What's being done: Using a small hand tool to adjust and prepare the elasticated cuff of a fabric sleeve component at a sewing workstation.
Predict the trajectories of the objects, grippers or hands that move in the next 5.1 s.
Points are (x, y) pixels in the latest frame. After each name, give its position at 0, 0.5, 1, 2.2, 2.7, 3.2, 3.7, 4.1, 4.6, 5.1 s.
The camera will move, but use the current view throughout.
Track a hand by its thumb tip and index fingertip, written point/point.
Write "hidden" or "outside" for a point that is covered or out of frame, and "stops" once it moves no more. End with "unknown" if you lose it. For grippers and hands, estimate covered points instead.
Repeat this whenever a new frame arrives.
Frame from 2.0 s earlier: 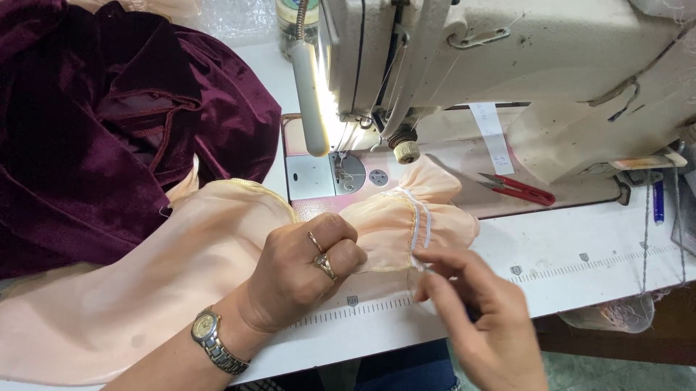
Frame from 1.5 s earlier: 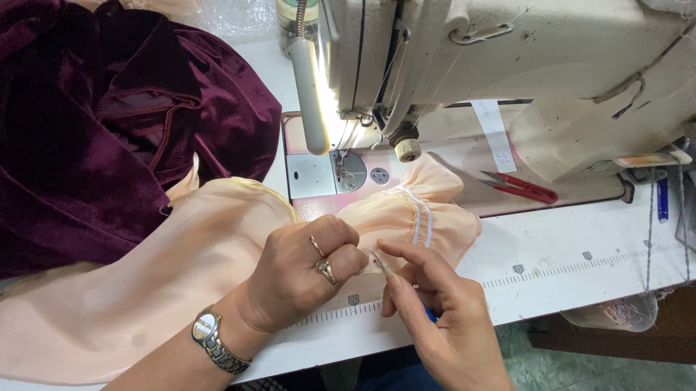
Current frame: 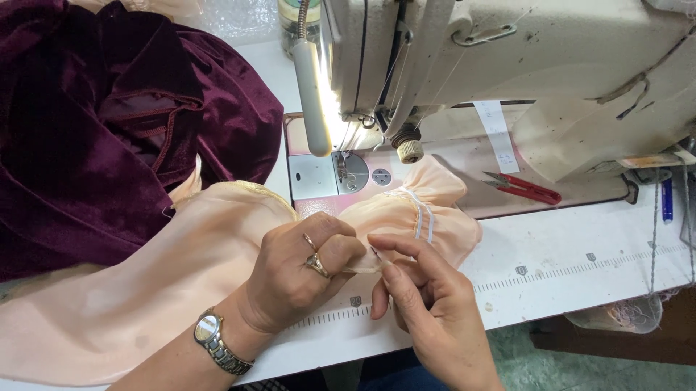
blue-handled seam ripper: (384, 262) (374, 246) (526, 233) (519, 233) stops
left hand: (358, 245)/(356, 251) (363, 254)/(367, 252) (361, 243)/(363, 251) (368, 244)/(367, 248) (375, 253)/(369, 244) (358, 232)/(354, 238) (366, 247)/(363, 258) (375, 245)/(372, 255) (369, 238)/(360, 256) (332, 223)/(332, 229)
right hand: (386, 268)/(368, 244) (379, 255)/(373, 255) (498, 210)/(492, 215) (393, 252)/(393, 254) (395, 255)/(399, 268) (426, 248)/(420, 249) (414, 247)/(408, 253) (409, 247)/(406, 243) (413, 254)/(417, 264) (459, 249)/(459, 257)

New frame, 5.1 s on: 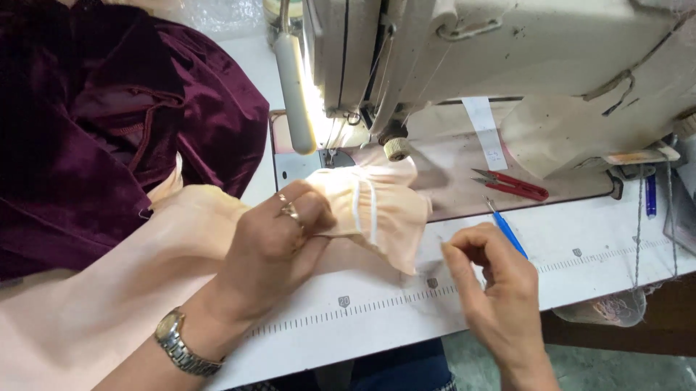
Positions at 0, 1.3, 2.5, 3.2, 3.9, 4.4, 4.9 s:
peach satin sleeve with elastic cuff: (201, 255) (247, 321) (255, 308) (259, 305) stops
blue-handled seam ripper: (506, 229) (490, 222) (379, 230) (374, 229) stops
left hand: (317, 225)/(317, 232) (333, 244)/(327, 259) (327, 201)/(331, 225) stops
right hand: (447, 250)/(448, 257) (494, 230)/(486, 215) (356, 225)/(351, 218) (349, 227)/(341, 219) (350, 229)/(342, 221) (350, 224)/(347, 215) (348, 229)/(342, 222)

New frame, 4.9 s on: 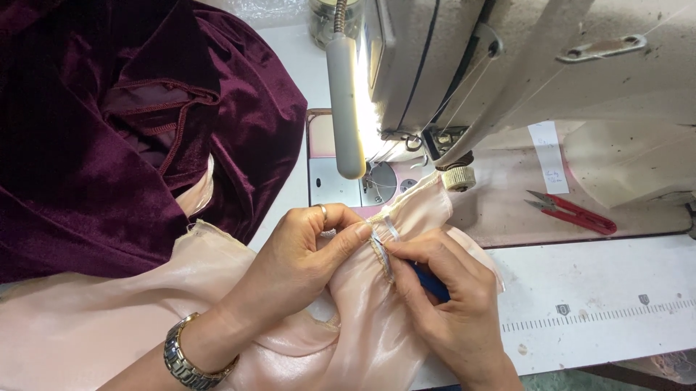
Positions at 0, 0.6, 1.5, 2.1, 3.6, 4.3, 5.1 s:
peach satin sleeve with elastic cuff: (291, 339) (290, 339) (294, 338) (295, 339) (298, 349) (301, 360) (301, 334)
blue-handled seam ripper: (425, 277) (424, 275) (435, 276) (434, 275) (435, 289) (447, 276) (432, 283)
left hand: (370, 226)/(371, 249) (370, 226)/(372, 247) (366, 225)/(375, 242) (373, 227)/(377, 246) (385, 252)/(373, 279) (391, 270)/(377, 297) (369, 224)/(372, 244)
right hand: (390, 260)/(384, 251) (389, 259)/(386, 253) (402, 255)/(396, 250) (400, 254)/(395, 249) (406, 261)/(391, 247) (419, 252)/(402, 254) (401, 259)/(385, 245)

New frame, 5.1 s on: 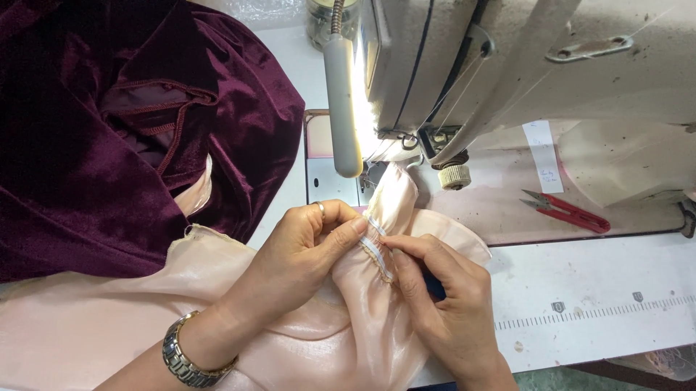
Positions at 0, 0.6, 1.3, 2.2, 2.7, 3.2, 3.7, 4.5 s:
peach satin sleeve with elastic cuff: (299, 331) (299, 332) (298, 333) (297, 334) (297, 337) (298, 344) (304, 344) (299, 325)
blue-handled seam ripper: (428, 279) (428, 279) (427, 280) (424, 277) (426, 284) (419, 236) (433, 266) (428, 278)
left hand: (366, 222)/(369, 242) (367, 222)/(370, 243) (366, 222)/(370, 242) (369, 224)/(365, 252) (378, 233)/(372, 258) (374, 230)/(358, 255) (377, 235)/(359, 259) (370, 229)/(376, 235)
right hand: (397, 256)/(382, 243) (396, 256)/(383, 245) (395, 257)/(381, 247) (390, 259)/(381, 250) (391, 268)/(388, 264) (421, 246)/(413, 247) (406, 255)/(414, 268) (396, 256)/(382, 249)

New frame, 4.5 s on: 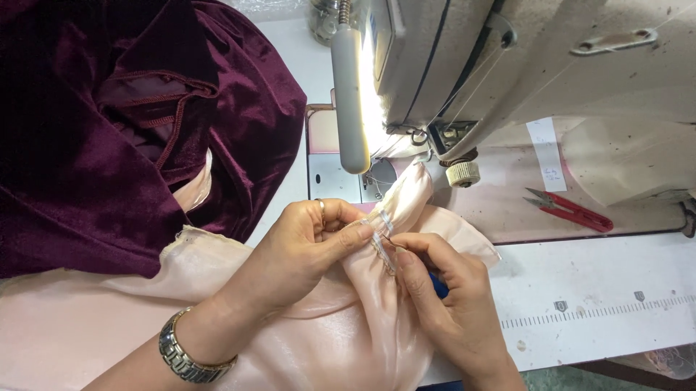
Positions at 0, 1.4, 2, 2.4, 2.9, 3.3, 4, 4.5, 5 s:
blue-handled seam ripper: (433, 279) (428, 278) (425, 274) (427, 277) (429, 277) (429, 277) (429, 277) (429, 278) (448, 272)
left hand: (374, 228)/(379, 235) (374, 225)/(379, 237) (374, 224)/(375, 239) (371, 222)/(377, 240) (372, 221)/(382, 234) (373, 222)/(375, 240) (372, 222)/(375, 239) (373, 222)/(372, 243) (389, 249)/(381, 245)
right hand: (401, 257)/(386, 249) (396, 260)/(383, 250) (396, 258)/(386, 246) (396, 258)/(386, 247) (396, 258)/(386, 245) (397, 256)/(385, 245) (398, 257)/(386, 245) (398, 256)/(386, 247) (422, 257)/(420, 241)

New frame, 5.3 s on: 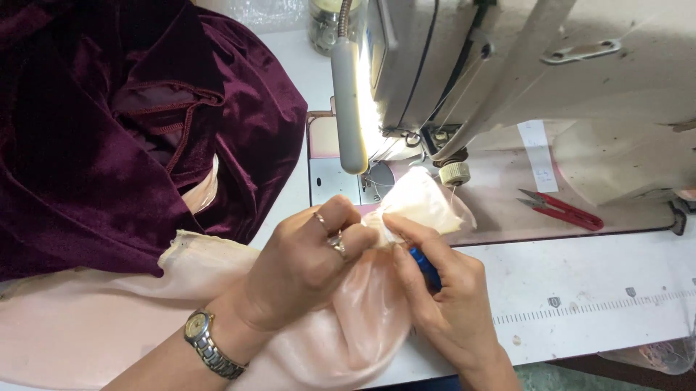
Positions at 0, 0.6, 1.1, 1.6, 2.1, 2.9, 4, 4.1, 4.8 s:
peach satin sleeve with elastic cuff: (302, 337) (299, 340) (296, 341) (296, 341) (295, 342) (299, 343) (306, 352) (306, 352) (307, 360)
blue-handled seam ripper: (423, 264) (425, 295) (428, 295) (427, 293) (425, 292) hidden (448, 270) (459, 262) (481, 240)
left hand: (369, 231)/(364, 243) (374, 244)/(350, 260) (376, 249)/(353, 263) (377, 246)/(345, 266) (376, 246)/(348, 265) (374, 242)/(383, 256) (383, 256)/(373, 278) (381, 254)/(372, 278) (391, 258)/(387, 267)
right hand: (399, 254)/(393, 222) (398, 267)/(392, 224) (397, 264)/(388, 226) (396, 263)/(386, 227) (396, 263)/(384, 230) (476, 235)/(454, 239) (419, 260)/(424, 275) (422, 255)/(428, 274) (465, 242)/(465, 243)

